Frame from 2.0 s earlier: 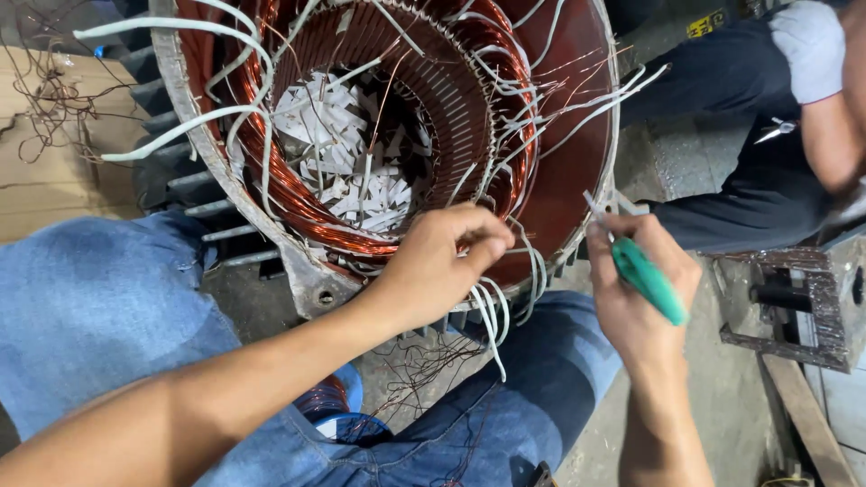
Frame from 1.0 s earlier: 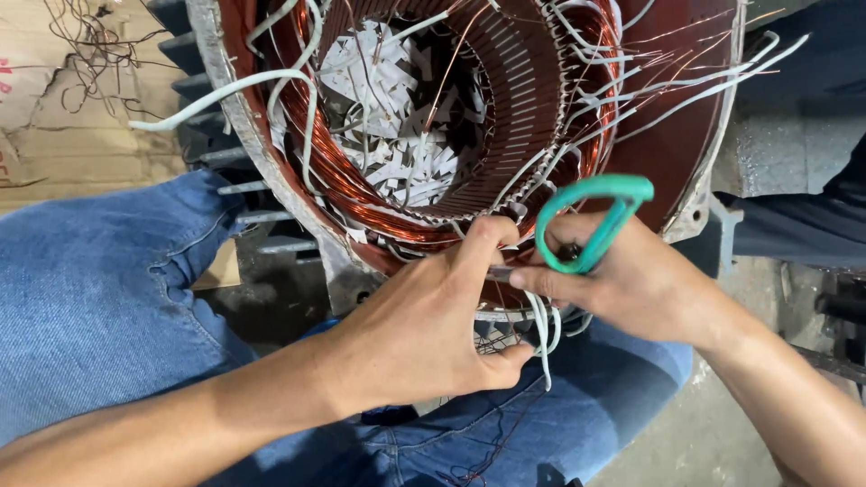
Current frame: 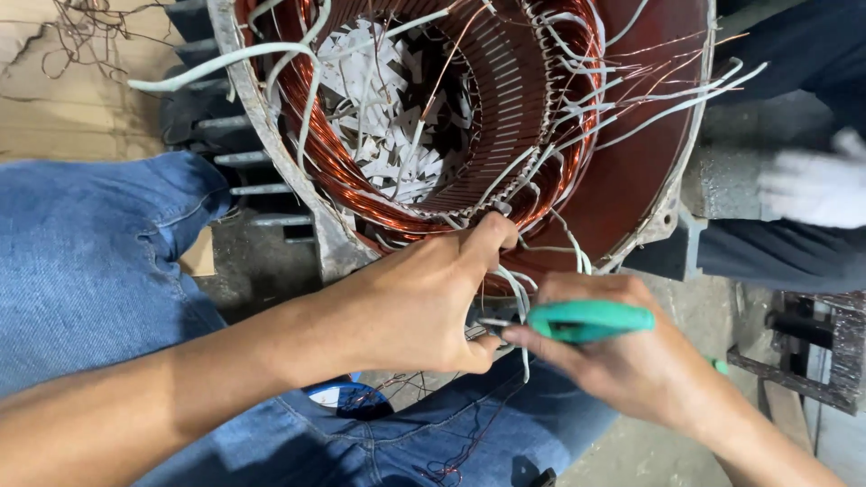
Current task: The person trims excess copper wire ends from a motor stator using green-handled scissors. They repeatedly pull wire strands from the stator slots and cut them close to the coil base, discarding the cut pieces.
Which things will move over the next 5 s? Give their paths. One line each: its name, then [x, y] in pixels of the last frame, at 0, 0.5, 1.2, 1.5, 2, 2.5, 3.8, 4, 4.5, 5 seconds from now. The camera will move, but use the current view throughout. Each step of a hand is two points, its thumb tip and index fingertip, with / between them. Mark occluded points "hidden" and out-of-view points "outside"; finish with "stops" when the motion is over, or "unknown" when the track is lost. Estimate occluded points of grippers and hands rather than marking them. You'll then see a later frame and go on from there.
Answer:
green-handled scissors: [571, 322] [574, 302] [560, 350] [550, 361] [575, 368] [677, 375] [557, 374] [552, 366] [556, 351] [829, 330]
left hand: [497, 353]/[509, 253] [486, 346]/[516, 256] [468, 358]/[504, 291] [458, 357]/[504, 297] [482, 370]/[501, 299] [500, 354]/[501, 298] [513, 314]/[521, 267] [513, 299]/[522, 255] [512, 286]/[519, 244] [491, 297]/[519, 282]
right hand: [504, 338]/[553, 347] [503, 318]/[544, 325] [501, 343]/[518, 348] [506, 351]/[506, 351] [496, 376]/[516, 375] [567, 359]/[570, 351] [512, 326]/[508, 339] [504, 307]/[501, 320] [508, 293]/[510, 314] [685, 344]/[681, 314]

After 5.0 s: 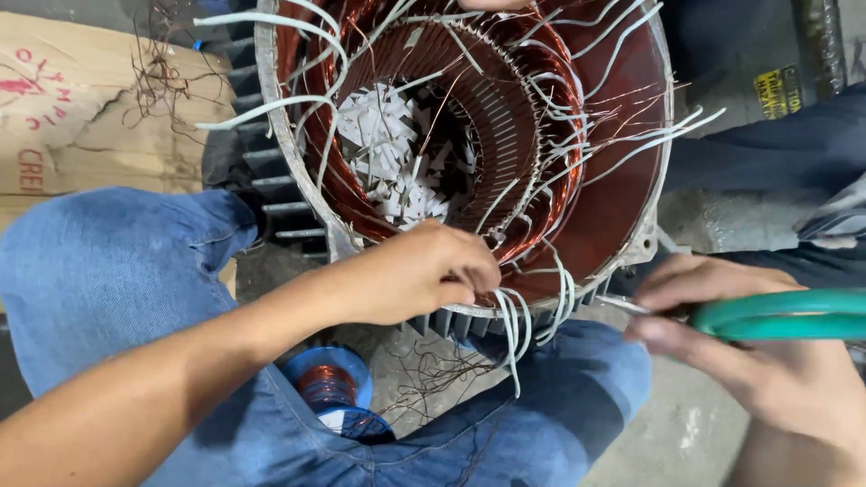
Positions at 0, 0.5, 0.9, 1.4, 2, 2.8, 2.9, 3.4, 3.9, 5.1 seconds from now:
green-handled scissors: [751, 315] [555, 283] [556, 321] [554, 326] [564, 335] [677, 332] [712, 333] [589, 241] [575, 221] [560, 258]
left hand: [476, 304]/[501, 291] [494, 342]/[516, 238] [474, 330]/[505, 264] [468, 342]/[504, 277] [470, 338]/[500, 277] [491, 328]/[499, 295] [489, 241]/[495, 250] [508, 171]/[512, 195] [506, 205]/[524, 196] [492, 190]/[511, 205]
right hand: [639, 336]/[634, 310] [505, 308]/[504, 286] [558, 341]/[515, 324] [524, 332]/[514, 334] [499, 341]/[522, 354] [587, 328]/[584, 329] [647, 308]/[649, 299] [541, 192]/[542, 177] [552, 176]/[555, 174] [558, 202]/[556, 214]

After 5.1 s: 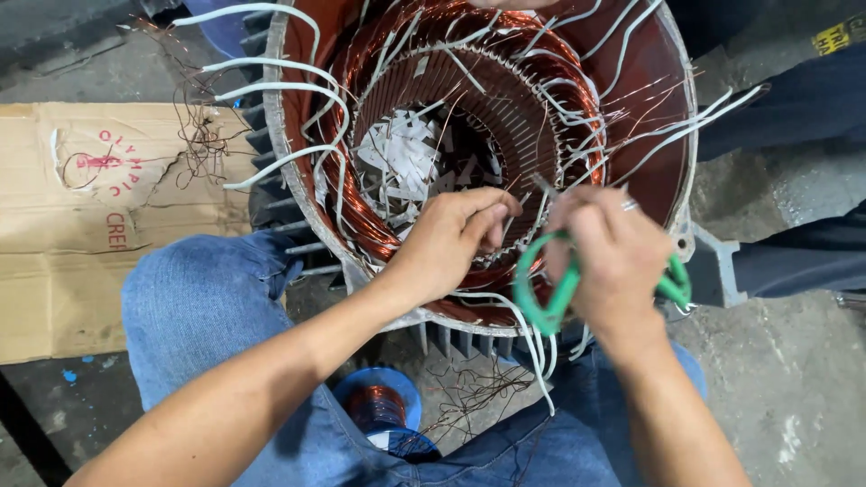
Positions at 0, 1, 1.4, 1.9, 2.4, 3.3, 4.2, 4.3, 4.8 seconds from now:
green-handled scissors: [575, 271] [575, 275] [581, 268] [570, 270] [563, 270] [559, 269] [555, 267] [567, 251] [612, 249]
left hand: [497, 209]/[518, 222] [505, 214]/[526, 217] [500, 214]/[521, 202] [503, 213]/[525, 189] [506, 213]/[527, 193] [509, 214]/[529, 201] [492, 210]/[513, 227] [497, 210]/[516, 222] [494, 218]/[515, 231]
right hand: [567, 213]/[565, 226] [567, 205]/[562, 215] [571, 195]/[569, 205] [558, 203]/[557, 213] [553, 204]/[551, 214] [549, 204]/[548, 219] [528, 218]/[530, 226] [535, 210]/[549, 215] [593, 183]/[591, 197]

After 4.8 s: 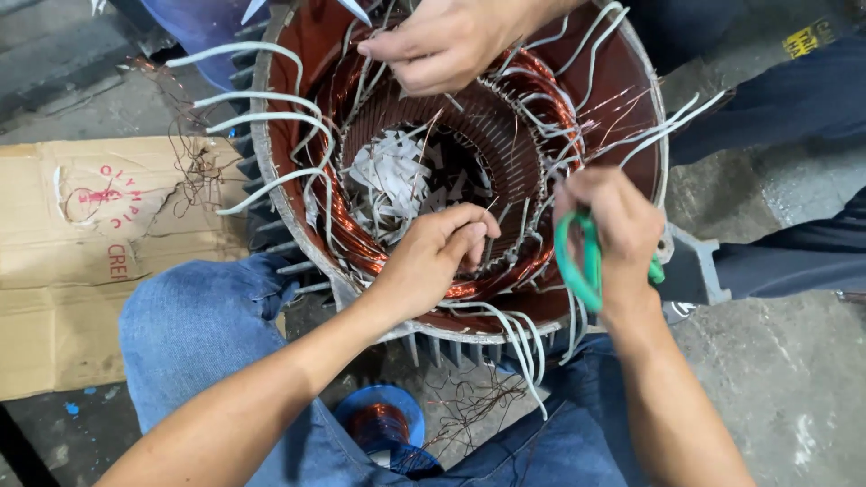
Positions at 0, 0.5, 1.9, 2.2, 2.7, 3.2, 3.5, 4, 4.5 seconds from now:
green-handled scissors: [589, 250] [577, 259] [528, 294] [515, 298] [725, 260] [608, 312] [594, 311] [590, 292] [582, 324]
left hand: [476, 227]/[496, 237] [482, 231]/[498, 225] [450, 203]/[474, 223] [449, 207]/[466, 217] [510, 284]/[513, 279] [517, 364]/[523, 284] [523, 369]/[524, 280] [531, 379]/[519, 274] [529, 381]/[517, 280]
right hand: [567, 189]/[566, 202] [534, 222]/[533, 218] [485, 252]/[491, 243] [470, 254]/[471, 241] [733, 204]/[718, 189] [552, 339]/[554, 332] [547, 343]/[534, 309] [554, 309]/[527, 294] [563, 338]/[565, 337]

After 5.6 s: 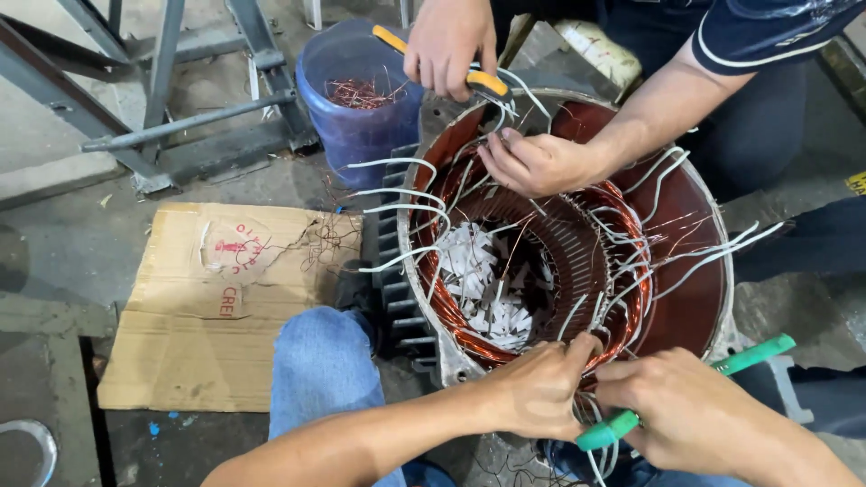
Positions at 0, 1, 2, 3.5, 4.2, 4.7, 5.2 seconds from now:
green-handled scissors: [643, 413] [779, 389] [690, 325] [683, 379] [671, 430] [652, 426] [657, 401]
left hand: [615, 442]/[598, 361] [564, 380]/[588, 332] [581, 338]/[593, 341] [594, 359]/[613, 363] [596, 344]/[613, 341] [589, 340]/[610, 338] [582, 339]/[603, 345]
right hand: [634, 426]/[638, 427] [703, 369]/[708, 353] [626, 315]/[624, 309] [635, 343]/[634, 329] [641, 376]/[630, 351] [637, 374]/[630, 351] [635, 336]/[641, 332]

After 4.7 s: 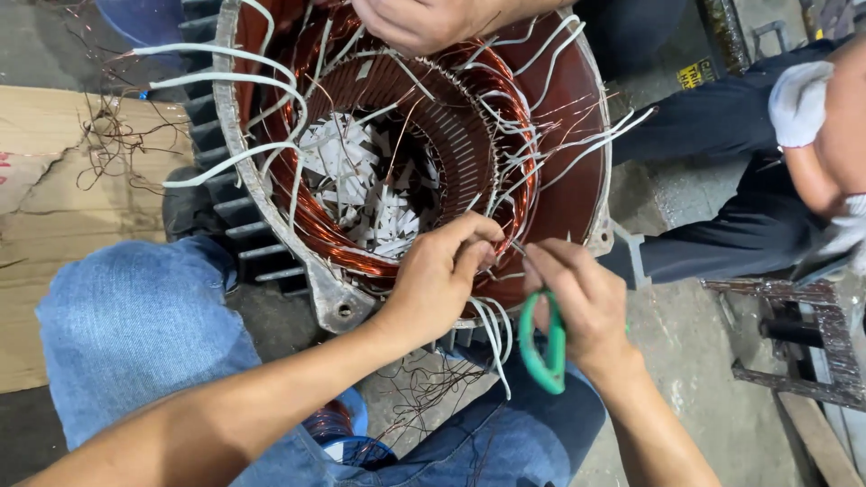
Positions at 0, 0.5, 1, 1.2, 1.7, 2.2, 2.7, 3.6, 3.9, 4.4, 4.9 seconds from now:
green-handled scissors: [548, 325] [549, 296] [571, 323] [513, 330] [476, 338] [504, 359] [463, 375] [636, 274] [564, 300] [539, 301] [575, 328]
left hand: [485, 244]/[508, 239] [478, 243]/[500, 247] [453, 253]/[450, 255] [459, 243]/[460, 270] [441, 237]/[449, 262] [400, 298]/[422, 285] [381, 318]/[411, 295] [473, 287]/[497, 283] [489, 348]/[486, 299] [497, 359]/[479, 283] [498, 367]/[481, 293]
right hand: [535, 276]/[528, 251] [530, 233]/[536, 228] [551, 277]/[551, 262] [480, 284]/[481, 277] [450, 286]/[448, 280] [443, 341]/[443, 336] [408, 349]/[412, 342] [552, 286]/[558, 291] [515, 340]/[526, 347] [486, 338]/[504, 321] [536, 370]/[537, 362]

